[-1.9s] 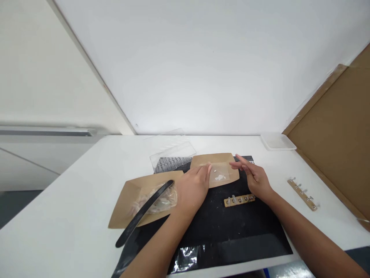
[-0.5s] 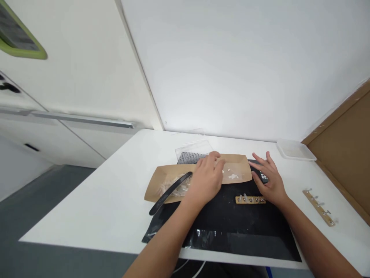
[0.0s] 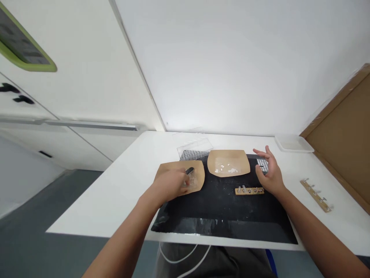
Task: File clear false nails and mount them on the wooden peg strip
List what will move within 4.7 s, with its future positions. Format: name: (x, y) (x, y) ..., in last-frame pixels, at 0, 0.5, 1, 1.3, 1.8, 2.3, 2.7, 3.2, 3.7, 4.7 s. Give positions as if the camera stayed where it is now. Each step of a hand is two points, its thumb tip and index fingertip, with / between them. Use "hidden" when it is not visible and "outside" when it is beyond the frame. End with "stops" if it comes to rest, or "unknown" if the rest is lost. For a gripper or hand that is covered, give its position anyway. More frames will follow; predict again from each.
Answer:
black nail file: (186, 173) (186, 173) (186, 173) (186, 173) (186, 173) (186, 173) (183, 176) (178, 178) (221, 154) (220, 157)
clear false nail: hidden hidden (188, 180) (206, 176) (243, 177) (249, 171) (247, 170) (246, 172) (250, 170) (234, 159)
left hand: (185, 187)/(187, 188) (189, 181)/(188, 184) (186, 180)/(183, 182) (204, 176)/(202, 179) (243, 177)/(242, 178) (202, 170)/(196, 165) (184, 181)/(181, 176) (181, 178)/(179, 179) (220, 156)/(220, 156) (228, 166)/(233, 162)
right hand: (257, 166)/(258, 155) (257, 168)/(255, 159) (255, 169)/(253, 161) (249, 172)/(247, 168) (243, 180)/(241, 173) (249, 172)/(250, 172) (249, 170)/(249, 170) (250, 171)/(247, 170) (251, 169)/(251, 172) (237, 158)/(238, 164)

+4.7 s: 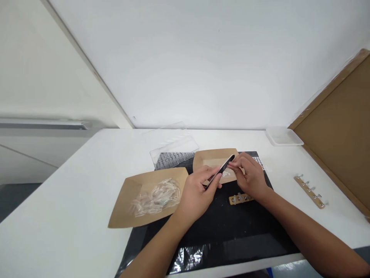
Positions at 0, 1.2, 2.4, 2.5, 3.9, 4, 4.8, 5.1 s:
clear false nail: (228, 164) (222, 163) (220, 167) (220, 168) (227, 171) (226, 171) (228, 175) (228, 178)
left hand: (221, 176)/(226, 169) (218, 172)/(222, 185) (217, 173)/(220, 187) (217, 173)/(220, 188) (217, 174)/(222, 169) (218, 174)/(222, 170) (227, 177)/(226, 178) (228, 178)/(227, 182)
right hand: (232, 164)/(233, 171) (225, 163)/(228, 172) (223, 162)/(227, 171) (224, 161)/(228, 170) (227, 169)/(234, 169) (227, 169)/(234, 170) (236, 180)/(230, 189) (230, 182)/(231, 181)

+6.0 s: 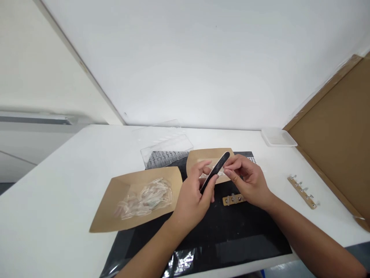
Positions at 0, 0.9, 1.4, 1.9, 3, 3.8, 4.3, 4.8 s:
left hand: (215, 176)/(214, 164) (217, 178)/(222, 173) (215, 177)/(219, 190) (214, 176)/(219, 185) (215, 176)/(221, 177) (215, 177)/(220, 172) (215, 177)/(221, 179) (215, 176)/(220, 171)

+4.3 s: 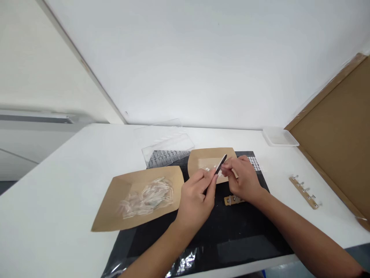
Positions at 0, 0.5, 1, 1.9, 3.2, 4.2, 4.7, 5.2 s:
left hand: (217, 176)/(223, 178) (217, 175)/(221, 170) (218, 178)/(219, 168) (215, 177)/(219, 173) (215, 176)/(217, 173) (215, 177)/(221, 172) (216, 179)/(222, 173) (212, 176)/(218, 172)

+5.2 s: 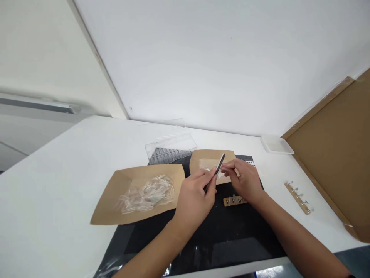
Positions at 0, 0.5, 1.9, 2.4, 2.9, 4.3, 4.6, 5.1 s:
black nail file: (213, 178) (216, 176) (217, 175) (219, 179) (217, 184) (217, 179) stops
left hand: (216, 175)/(221, 172) (220, 175)/(223, 171) (222, 174)/(215, 161) (222, 180)/(224, 180) (221, 181)/(224, 185) (219, 178)/(224, 183) (217, 178)/(222, 179) (219, 179)/(223, 185)
right hand: (225, 166)/(224, 170) (225, 167)/(225, 171) (228, 169)/(228, 171) (228, 170)/(226, 171) (227, 172)/(229, 177) (227, 168)/(226, 175) stops

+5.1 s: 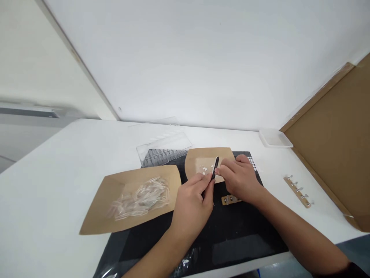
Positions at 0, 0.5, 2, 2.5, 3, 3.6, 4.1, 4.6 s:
black nail file: (211, 179) (210, 179) (183, 165) (160, 185) (142, 203) stops
clear false nail: (216, 171) (220, 172) (218, 175) (217, 178) (218, 179) (215, 180) (209, 175) (206, 170)
left hand: (213, 179)/(219, 185) (212, 178)/(217, 174) (191, 165)/(186, 156) (177, 175)/(173, 177) (219, 180)/(215, 181) (221, 183)/(219, 186) (215, 172)/(211, 180) (208, 171)/(209, 176)
right hand: (223, 166)/(221, 173) (224, 167)/(224, 173) (223, 177)/(227, 183) (222, 178)/(226, 185) (221, 182)/(229, 190) (221, 185)/(227, 193) (223, 183)/(228, 191) (222, 180)/(227, 188)

